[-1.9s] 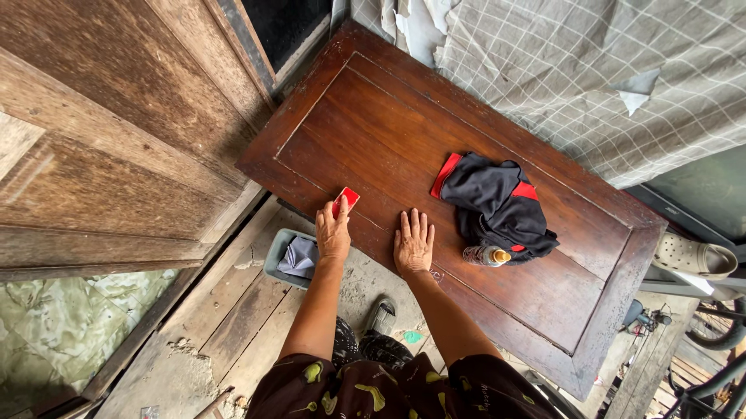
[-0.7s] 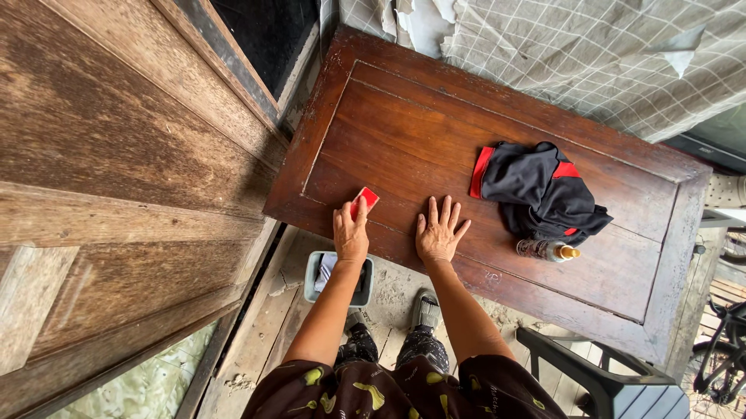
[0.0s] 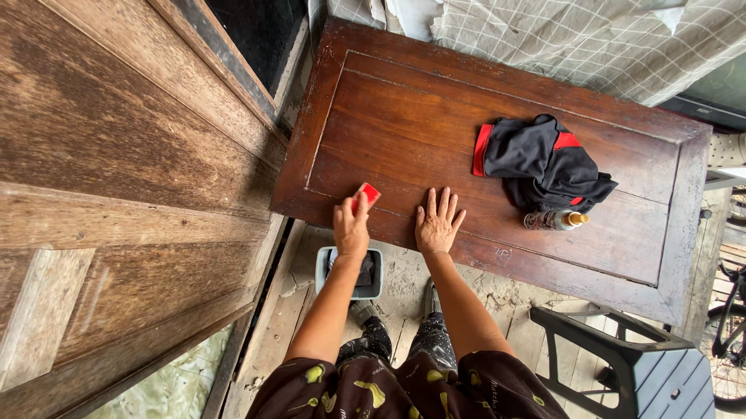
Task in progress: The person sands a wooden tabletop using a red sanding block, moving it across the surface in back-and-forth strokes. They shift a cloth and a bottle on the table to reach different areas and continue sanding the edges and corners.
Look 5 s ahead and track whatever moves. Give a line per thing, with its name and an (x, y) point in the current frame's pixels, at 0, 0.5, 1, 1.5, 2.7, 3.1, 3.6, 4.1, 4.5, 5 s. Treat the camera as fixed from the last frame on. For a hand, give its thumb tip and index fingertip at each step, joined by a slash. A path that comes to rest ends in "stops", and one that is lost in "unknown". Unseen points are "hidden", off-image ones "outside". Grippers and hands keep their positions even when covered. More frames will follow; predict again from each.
red sanding block: (366, 197) (303, 188) (337, 182) (328, 185) (324, 146) (326, 142) (413, 164) (420, 160) (359, 164) (346, 110)
left hand: (361, 212)/(362, 190) (309, 203)/(300, 180) (340, 201)/(336, 178) (307, 203)/(285, 190) (301, 201)/(283, 190) (309, 192)/(289, 178) (307, 192)/(287, 177) (306, 193)/(288, 178) (306, 190)/(286, 177) (308, 186)/(290, 172)
right hand: (420, 208)/(433, 189) (419, 208)/(432, 189) (420, 208)/(432, 188) (370, 200)/(374, 170) (352, 152)/(320, 140) (346, 160)/(328, 139) (420, 183)/(414, 159) (425, 183)/(424, 160) (379, 189)/(360, 165) (364, 135)/(345, 109)

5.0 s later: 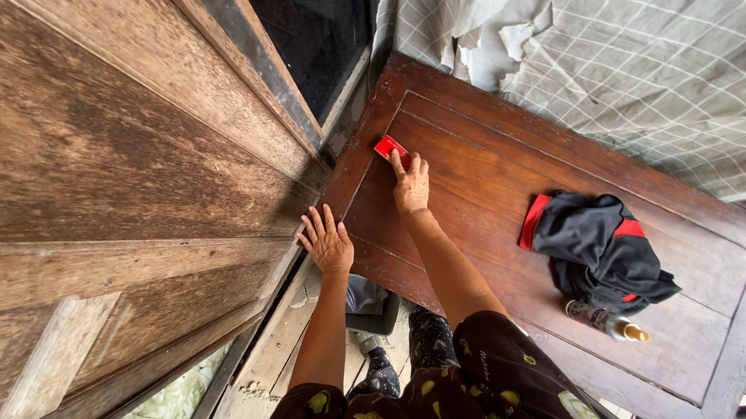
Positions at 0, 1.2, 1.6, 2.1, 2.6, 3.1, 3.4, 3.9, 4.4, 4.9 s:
red sanding block: (392, 151) (401, 129) (395, 122) (413, 106) (488, 143) (396, 102) (458, 121) (428, 111) (434, 107) (489, 132)
left hand: (339, 223)/(323, 205) (347, 201)/(328, 189) (351, 198)/(333, 186) (349, 197)/(331, 185) (338, 196)/(319, 182) (336, 187)/(318, 174) (343, 185)/(323, 169) (381, 174)/(363, 156) stops
right hand: (406, 180)/(391, 150) (417, 157)/(401, 130) (419, 143)/(397, 119) (424, 133)/(417, 104) (478, 164)/(491, 141) (404, 130)/(399, 99) (458, 148)/(463, 123) (436, 142)/(432, 110) (442, 136)/(438, 106) (482, 155)/(494, 132)

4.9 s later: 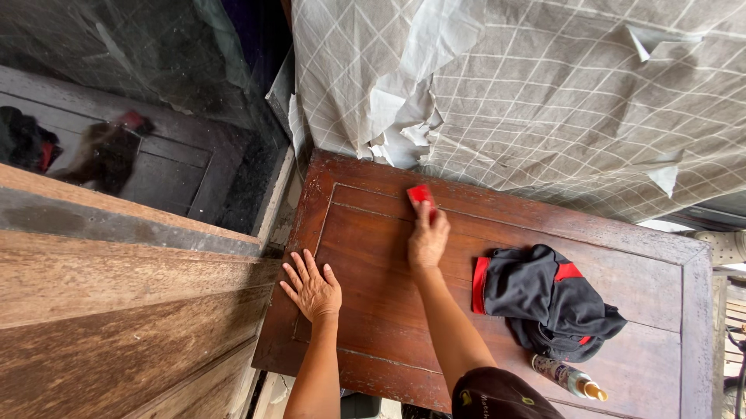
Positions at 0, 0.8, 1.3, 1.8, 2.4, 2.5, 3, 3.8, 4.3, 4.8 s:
red sanding block: (421, 200) (492, 220) (383, 218) (361, 205) (365, 181) (391, 186) (406, 232) (443, 328) (477, 301) (523, 258)
black and red cloth: (545, 300) (545, 300) (545, 300) (545, 300) (545, 300) (545, 300) (545, 300) (545, 300) (545, 300) (532, 285)
left hand: (326, 265)/(304, 249) (322, 267)/(301, 251) (323, 271)/(303, 254) (324, 267)/(305, 250) (326, 266)/(307, 250) (326, 267)/(307, 251) (326, 274)/(308, 256) (371, 339)/(354, 314) (395, 332)/(372, 309) (448, 287)/(428, 262)
right hand: (422, 222)/(425, 201) (480, 237)/(495, 220) (397, 245)/(387, 219) (381, 229)/(364, 205) (381, 206)/(366, 179) (404, 212)/(394, 186) (416, 255)/(411, 233) (449, 358)/(449, 332) (478, 325)/(484, 303) (509, 269)/(534, 267)

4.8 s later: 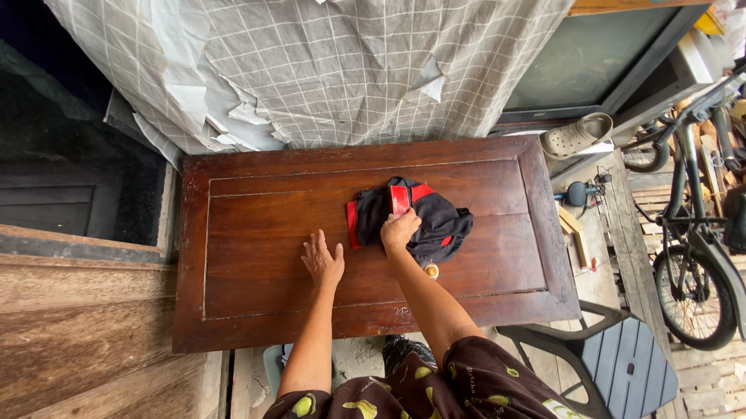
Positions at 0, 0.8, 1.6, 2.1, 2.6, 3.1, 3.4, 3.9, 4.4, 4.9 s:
red sanding block: (400, 200) (296, 233) (312, 195) (342, 164) (315, 162) (293, 179) (369, 167) (337, 208) (356, 217) (450, 203)
black and red cloth: (415, 221) (281, 270) (275, 262) stops
left hand: (340, 244)/(319, 228) (279, 277)/(253, 269) (297, 247)/(276, 234) (290, 228)/(274, 217) (289, 226)/(275, 216) (293, 228)/(272, 218) (292, 228)/(272, 218) (297, 248)/(278, 233) (314, 263)/(295, 245) (368, 276)/(351, 252)
right hand: (391, 213)/(412, 206) (296, 250)/(308, 232) (323, 213)/(317, 195) (348, 182)/(347, 163) (327, 175)/(319, 160) (309, 196)/(297, 175) (369, 184)/(374, 167) (346, 227)/(343, 207) (364, 239)/(363, 219) (452, 222)/(460, 205)

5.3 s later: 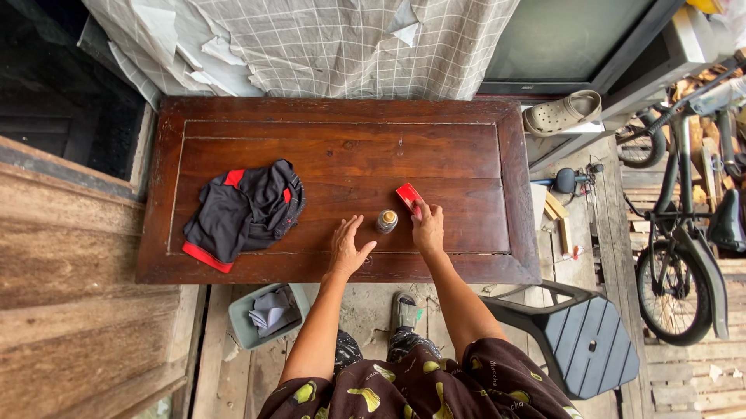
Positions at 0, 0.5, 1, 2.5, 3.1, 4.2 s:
red sanding block: (410, 198) (409, 203) (399, 189) (376, 114) (415, 116) (420, 104)
spray bottle with orange cap: (386, 221) (386, 226) (334, 197) (302, 140) stops
left hand: (373, 242)/(360, 215) (390, 234)/(375, 217) (344, 202)/(322, 194) (333, 179)/(330, 166) (351, 175)/(347, 155) (377, 147)/(363, 127)
right hand: (414, 217)/(418, 200) (417, 223)/(417, 204) (408, 209)/(408, 190) (377, 134)/(376, 116) (410, 135)/(414, 118) (423, 124)/(422, 109)

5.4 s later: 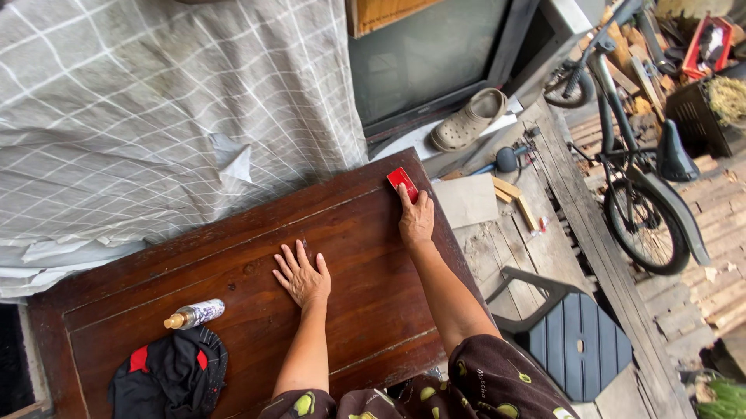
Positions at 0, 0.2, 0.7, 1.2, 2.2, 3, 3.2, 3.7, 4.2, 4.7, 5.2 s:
red sanding block: (402, 184) (415, 216) (442, 275) (404, 204) (446, 289) (443, 275) (455, 294) (420, 335) (428, 332) (483, 324) (450, 329)
left hand: (319, 254)/(297, 239) (317, 260)/(295, 244) (327, 272)/(303, 254) (323, 273)/(301, 256) (340, 308)/(322, 286) (343, 320)/(324, 298) (356, 328)/(334, 308) (361, 363)/(342, 343) unknown
right hand: (412, 211)/(401, 183) (421, 242)/(414, 216) (440, 298)/(442, 276) (411, 231)/(404, 204) (447, 316)/(446, 291) (448, 304)/(443, 276) (463, 322)/(455, 295) (437, 356)/(421, 339) (449, 354)/(427, 336) (488, 346)/(484, 327) (472, 348)/(451, 331)

